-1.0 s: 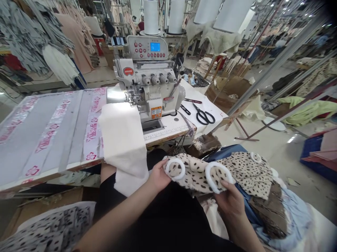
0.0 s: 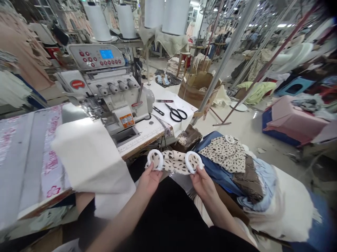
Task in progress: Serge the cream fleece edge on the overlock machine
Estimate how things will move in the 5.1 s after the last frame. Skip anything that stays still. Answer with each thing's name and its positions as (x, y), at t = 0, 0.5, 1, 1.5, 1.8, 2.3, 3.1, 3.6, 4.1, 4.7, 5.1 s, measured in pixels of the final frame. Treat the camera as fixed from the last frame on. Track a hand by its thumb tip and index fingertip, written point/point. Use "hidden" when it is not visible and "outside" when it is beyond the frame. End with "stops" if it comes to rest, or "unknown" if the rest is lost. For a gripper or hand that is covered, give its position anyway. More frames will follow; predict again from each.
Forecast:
spotted fleece piece with two white-trimmed ears: (174, 162) (175, 165) (173, 165) (173, 165) (173, 166) (172, 168) (166, 169) (164, 169) stops
left hand: (154, 163)/(154, 158) (156, 168)/(153, 162) (154, 169)/(152, 162) (151, 167)/(152, 161) (146, 165)/(152, 163) (144, 167)/(150, 164) (139, 171)/(145, 167) (139, 172)/(144, 168) (140, 174)/(144, 170) (141, 175)/(144, 171) (142, 176)/(143, 172)
right hand: (196, 165)/(197, 159) (193, 167)/(192, 161) (201, 165)/(192, 160) (203, 166)/(193, 161) (202, 167)/(192, 163) (200, 168)/(191, 162) (195, 168)/(185, 163) (193, 169)/(184, 164) (189, 171)/(184, 165) stops

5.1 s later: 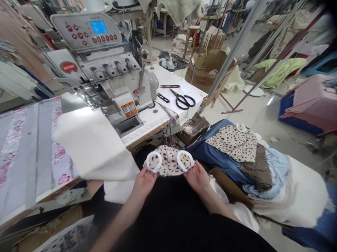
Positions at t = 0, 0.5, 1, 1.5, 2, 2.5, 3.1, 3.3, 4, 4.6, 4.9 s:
right hand: (194, 161)/(188, 156) (190, 159)/(185, 155) (188, 158)/(183, 153) (187, 158)/(182, 154) (189, 160)/(183, 156) (187, 160)/(183, 157) (187, 160)/(182, 157) (184, 161)/(182, 157) (181, 163)/(181, 160) (187, 160)/(179, 161) (187, 160)/(178, 161)

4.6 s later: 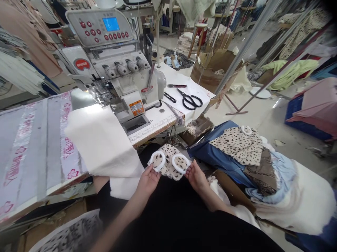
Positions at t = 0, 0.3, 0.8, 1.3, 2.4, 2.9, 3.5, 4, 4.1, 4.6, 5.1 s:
spotted fleece piece with two white-trimmed ears: (169, 161) (169, 161) (169, 160) (168, 160) (170, 159) (168, 159) (169, 158) (170, 158) (169, 158) (162, 159) (162, 161)
left hand: (153, 165)/(153, 162) (152, 164)/(153, 161) (151, 165)/(152, 162) (151, 166)/(151, 163) (156, 174)/(156, 172) (155, 173)/(155, 171) (160, 174)/(159, 173) (165, 167)/(170, 167) (166, 167)/(167, 164) (149, 171)/(150, 167) (148, 170)/(152, 169)
right hand: (192, 161)/(184, 161) (192, 160)/(183, 161) (192, 162)/(191, 161) (187, 166)/(188, 160) (166, 179)/(160, 173) (171, 178)/(167, 171) (174, 171)/(168, 170) (173, 176)/(168, 176) (177, 174)/(174, 172) (177, 162)/(176, 166) (175, 165)/(173, 163)

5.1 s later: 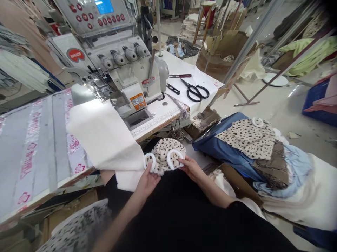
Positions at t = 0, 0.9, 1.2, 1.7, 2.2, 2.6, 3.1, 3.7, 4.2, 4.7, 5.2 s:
spotted fleece piece with two white-trimmed ears: (165, 155) (166, 158) (166, 158) (167, 159) (167, 159) (168, 160) (171, 162) (170, 157) stops
left hand: (152, 164)/(156, 163) (170, 172)/(168, 169) (172, 175)/(169, 175) (172, 178)/(169, 182) (171, 174)/(170, 175) (154, 167)/(161, 166) (158, 162)/(161, 159) (161, 161)/(160, 155) (162, 162)/(161, 157) stops
right hand: (179, 159)/(177, 157) (176, 170)/(176, 171) (175, 173)/(177, 175) (173, 176)/(176, 177) (175, 172)/(176, 174) (179, 172)/(179, 171) (189, 172)/(188, 165) (186, 166)/(185, 162) (182, 166)/(181, 160) stops

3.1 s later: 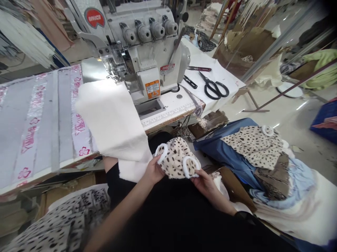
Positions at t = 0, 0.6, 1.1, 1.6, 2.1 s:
spotted fleece piece with two white-trimmed ears: (176, 158) (176, 153) stops
right hand: (194, 170)/(193, 163) (193, 164)/(192, 160) (189, 164)/(188, 158) stops

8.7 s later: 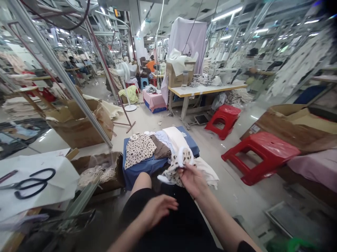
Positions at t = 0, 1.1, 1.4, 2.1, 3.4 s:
spotted fleece piece with two white-trimmed ears: (176, 170) (186, 165) (186, 144) (203, 108) (198, 84)
left hand: (176, 198)/(183, 200) (177, 151)/(176, 146) (178, 139)/(178, 137) (193, 110)/(193, 109) (195, 86)/(193, 87)
right hand: (185, 164)/(186, 158) (202, 170)/(204, 168) (195, 145)/(197, 144) (215, 107)/(214, 108) (206, 80)/(204, 83)

